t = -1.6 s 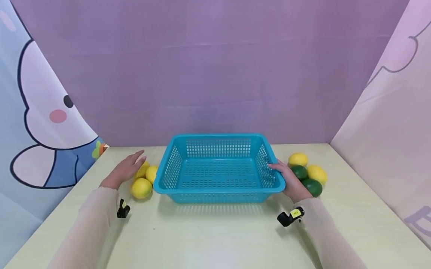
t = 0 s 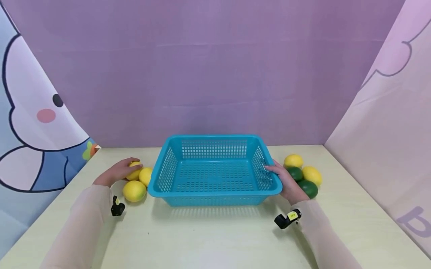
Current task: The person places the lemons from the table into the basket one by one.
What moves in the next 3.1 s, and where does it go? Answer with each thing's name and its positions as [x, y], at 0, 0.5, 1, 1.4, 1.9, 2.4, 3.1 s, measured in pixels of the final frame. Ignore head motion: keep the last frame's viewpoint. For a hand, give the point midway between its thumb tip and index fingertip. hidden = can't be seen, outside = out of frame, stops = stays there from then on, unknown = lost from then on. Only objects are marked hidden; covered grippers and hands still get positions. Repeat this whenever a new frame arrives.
yellow lemon: [133, 171] [131, 171] [131, 166] [129, 164] [128, 154] [136, 143] [151, 132]
left hand: [139, 164] [136, 163] [135, 159] [134, 157] [134, 148] [142, 137] [158, 126]

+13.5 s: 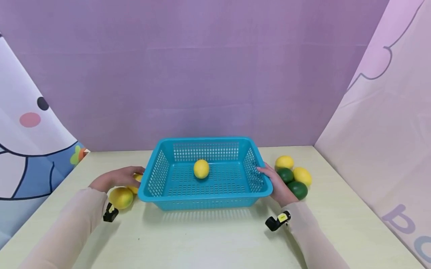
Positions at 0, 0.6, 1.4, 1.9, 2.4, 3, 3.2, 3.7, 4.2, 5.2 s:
yellow lemon: [136, 184] [138, 184] [138, 183] [137, 179] [134, 171] [131, 158] [131, 154] [135, 145] [144, 138] hidden
yellow lemon with a green tinge: [121, 198] [121, 198] [122, 198] [122, 198] [130, 191] [146, 171] [144, 171] [137, 183] [139, 180] hidden
left hand: [146, 182] [148, 186] [147, 188] [145, 184] [139, 173] [137, 161] [137, 155] [141, 146] [150, 139] unknown

